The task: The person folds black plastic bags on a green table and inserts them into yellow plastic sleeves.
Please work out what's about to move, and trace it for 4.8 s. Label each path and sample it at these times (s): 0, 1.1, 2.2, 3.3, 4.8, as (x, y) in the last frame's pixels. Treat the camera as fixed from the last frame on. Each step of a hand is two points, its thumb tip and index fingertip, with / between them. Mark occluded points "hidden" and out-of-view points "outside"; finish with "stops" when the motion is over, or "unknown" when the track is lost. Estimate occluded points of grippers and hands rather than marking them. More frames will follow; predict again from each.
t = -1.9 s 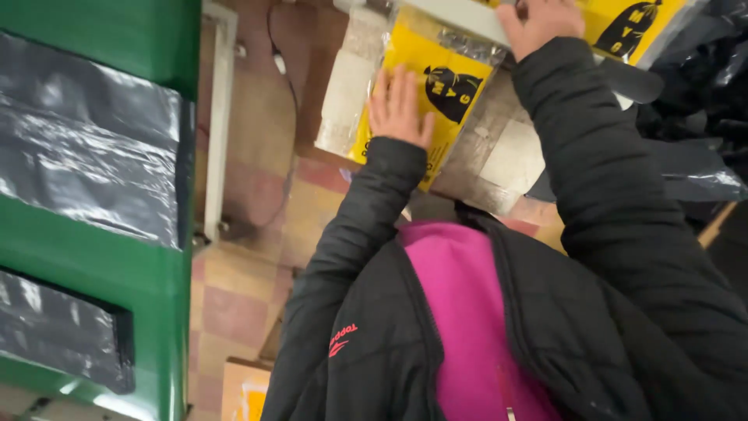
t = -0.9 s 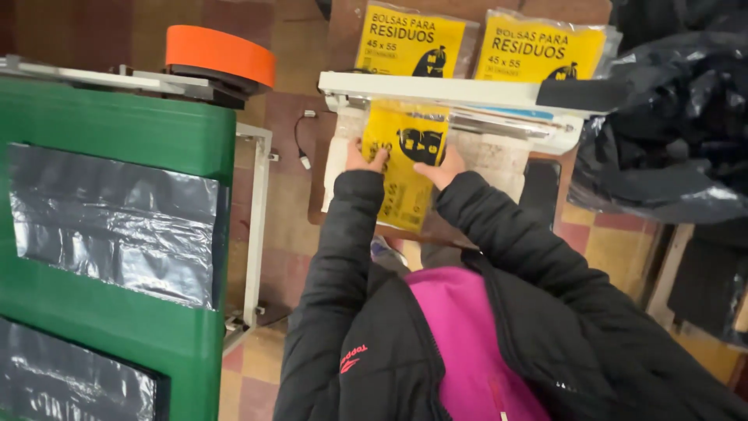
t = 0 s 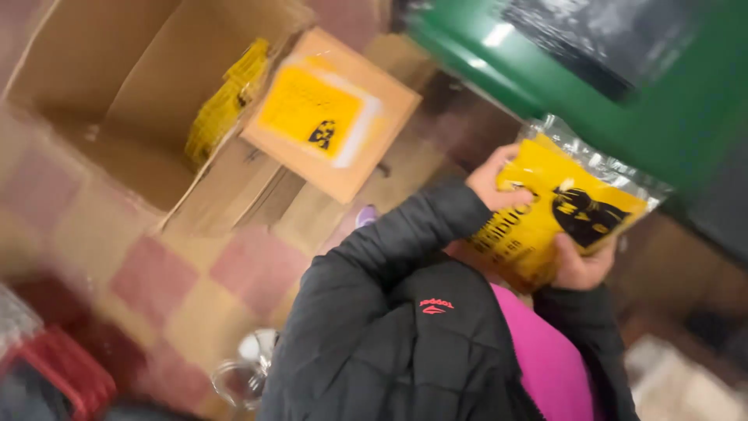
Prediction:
filled yellow plastic sleeve: (552, 213) (164, 128) hidden hidden hidden
black plastic bag stack: (608, 29) hidden outside outside (597, 12)
left hand: (527, 197)/(528, 155) (206, 238)/(193, 237) (541, 92)/(554, 46) outside (526, 46)/(552, 3)
right hand: (557, 233)/(589, 205) (222, 89)/(212, 69) (629, 56)/(594, 77) outside (624, 39)/(659, 12)

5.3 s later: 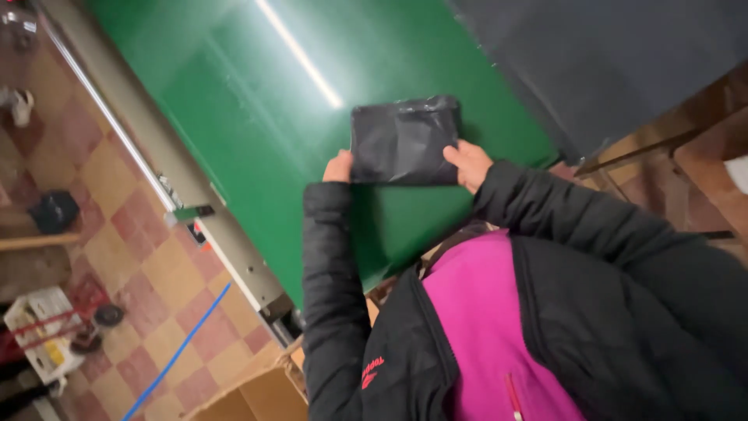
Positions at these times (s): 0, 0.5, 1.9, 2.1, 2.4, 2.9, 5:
black plastic bag stack: (404, 143) (382, 141) stops
black plastic bag stack: (608, 58) outside outside outside outside outside hidden
yellow plastic sleeve: (341, 354) (341, 354) (341, 354) (341, 354) (341, 354) (341, 354) (360, 347)
left hand: (349, 151)/(357, 157) (544, 168)/(559, 115) (449, 30)/(442, 46) (437, 28)/(436, 47) (434, 42)/(432, 50) (556, 7)/outside (370, 326)/(371, 332)
right hand: (442, 155)/(434, 153) (599, 152)/(582, 142) outside outside outside outside unknown

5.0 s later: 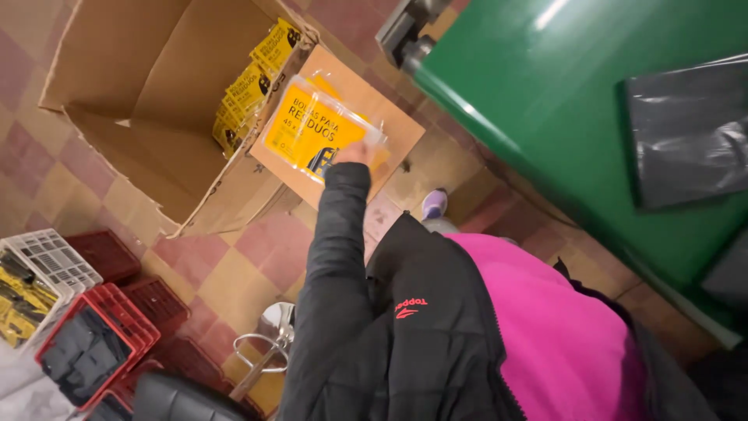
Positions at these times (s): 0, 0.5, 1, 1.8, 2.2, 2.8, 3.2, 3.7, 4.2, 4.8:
black plastic bag stack: (692, 133) (692, 133) (692, 133) (692, 133) (692, 133) (692, 133) (692, 133) (677, 155) (664, 186) (675, 198)
black plastic bag stack: hidden hidden hidden outside outside (746, 297) outside hidden hidden hidden
yellow plastic sleeve: (318, 133) (321, 118) (324, 128) outside outside outside outside outside outside outside
yellow plastic sleeve: hidden hidden hidden (327, 133) (327, 133) (327, 133) (327, 133) (327, 133) (327, 133) (321, 149)
left hand: (378, 149)/(367, 151) (358, 147)/(349, 142) (345, 138)/(340, 140) outside outside outside (747, 263)/(739, 255) (708, 96)/(710, 59) (451, 148)/(446, 145) (363, 160)/(352, 154)

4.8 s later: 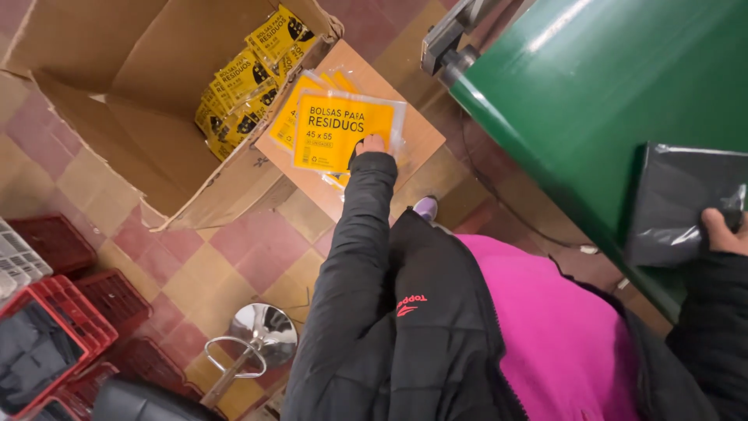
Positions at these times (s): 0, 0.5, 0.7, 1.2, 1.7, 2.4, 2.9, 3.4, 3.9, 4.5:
black plastic bag stack: (690, 205) (676, 213) (657, 218) (693, 281) (695, 234) (661, 205) (642, 234) hidden hidden hidden
yellow plastic sleeve: (347, 133) (345, 134) (367, 100) (716, 91) (744, 107) (738, 97) (702, 181) outside outside outside
left hand: (391, 148)/(380, 141) (308, 130)/(308, 126) (398, 88)/(402, 89) (685, 176)/(689, 169) (729, 181)/(737, 167) (647, 144)/(637, 136) (620, 195)/(620, 186) outside outside outside
right hand: (708, 213)/(717, 211) (702, 221)/(706, 217) (701, 235)/(708, 239) outside/(747, 288) (740, 258)/(741, 245) outside/(737, 182) (724, 251)/(719, 257) outside outside outside

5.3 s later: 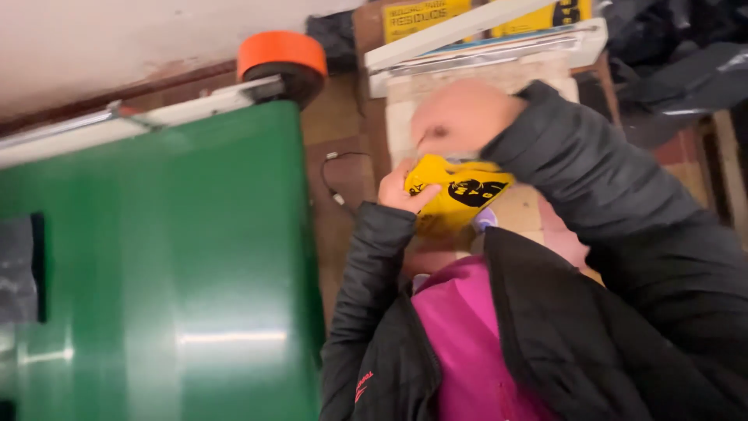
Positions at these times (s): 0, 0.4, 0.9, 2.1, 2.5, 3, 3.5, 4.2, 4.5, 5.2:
white heat sealer arm with black handle: (479, 23) (479, 23) (479, 23) (493, 40) (477, 58) (478, 60) (484, 60) (491, 56) (492, 52) (500, 51)
yellow plastic sleeve: hidden hidden (440, 142) (453, 132) (453, 130) (456, 132) (455, 130) (455, 131) (467, 129) (471, 124)
yellow plastic sleeve: (458, 193) (476, 139) (529, 125) stops
left hand: (434, 187)/(428, 165) (458, 124)/(456, 117) (411, 104)/(408, 115) (402, 83)/(397, 93) (403, 83)/(400, 93) (403, 91)/(398, 103) (408, 110)/(402, 122) (471, 90)/(444, 73) (475, 89)/(442, 79) (481, 96)/(433, 89)
right hand: (430, 146)/(427, 138) (523, 106)/(519, 110) (563, 92)/(563, 92) (494, 21)/(509, 14) (493, 36)/(506, 34) (497, 41)/(502, 39) (497, 42)/(500, 39) (499, 42)/(499, 43) (494, 38)/(492, 39) (506, 36)/(509, 38)

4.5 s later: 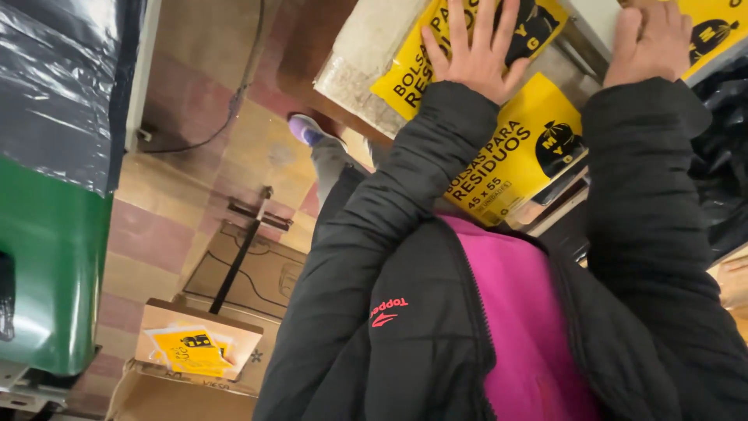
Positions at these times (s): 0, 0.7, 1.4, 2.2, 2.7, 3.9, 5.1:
white heat sealer arm with black handle: (602, 26) (609, 22) outside outside hidden hidden hidden
yellow plastic sleeve: (467, 56) (479, 55) (461, 37) (483, 19) (483, 19) hidden hidden
black plastic bag stack: (6, 298) (6, 298) (6, 298) (6, 298) outside outside outside
left hand: (526, 50)/outside (520, 73)/(485, 1) (489, 67)/outside (247, 154)/(217, 140) (18, 297)/outside outside outside
right hand: (631, 18)/(626, 4) (640, 15)/(638, 11) (646, 19)/(661, 8) (499, 157)/(541, 116) outside outside outside

